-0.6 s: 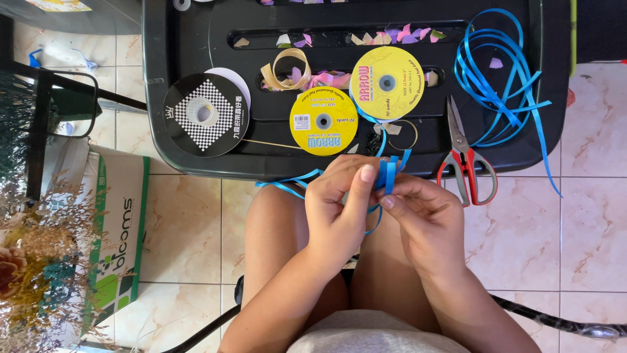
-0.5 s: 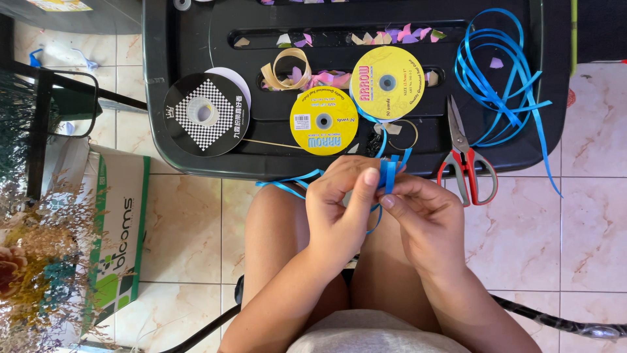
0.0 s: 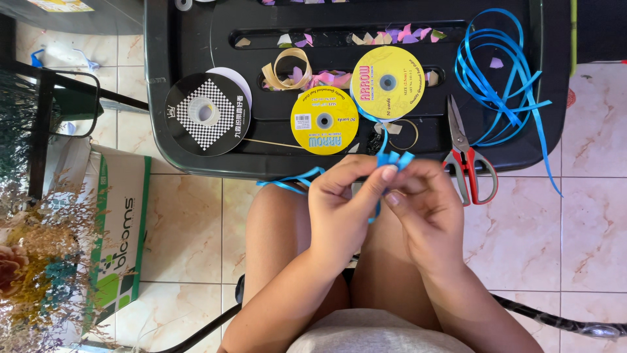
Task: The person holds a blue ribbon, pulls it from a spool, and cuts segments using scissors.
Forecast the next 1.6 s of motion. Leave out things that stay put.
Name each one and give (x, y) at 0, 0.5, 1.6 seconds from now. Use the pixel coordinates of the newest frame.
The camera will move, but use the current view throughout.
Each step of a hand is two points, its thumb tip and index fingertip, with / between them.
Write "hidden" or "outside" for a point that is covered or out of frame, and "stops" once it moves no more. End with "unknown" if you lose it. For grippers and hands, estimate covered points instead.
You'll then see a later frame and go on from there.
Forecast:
bunch of blue ribbon strands: (390, 165) (292, 168) (183, 211)
yellow ribbon spool with blue lettering: (324, 121) (334, 120) (394, 121)
left hand: (392, 169)/(392, 169) (191, 134)/(202, 126) outside/(12, 258)
right hand: (387, 193)/(399, 172) (378, 182)/(363, 194) (415, 104)/(406, 106)

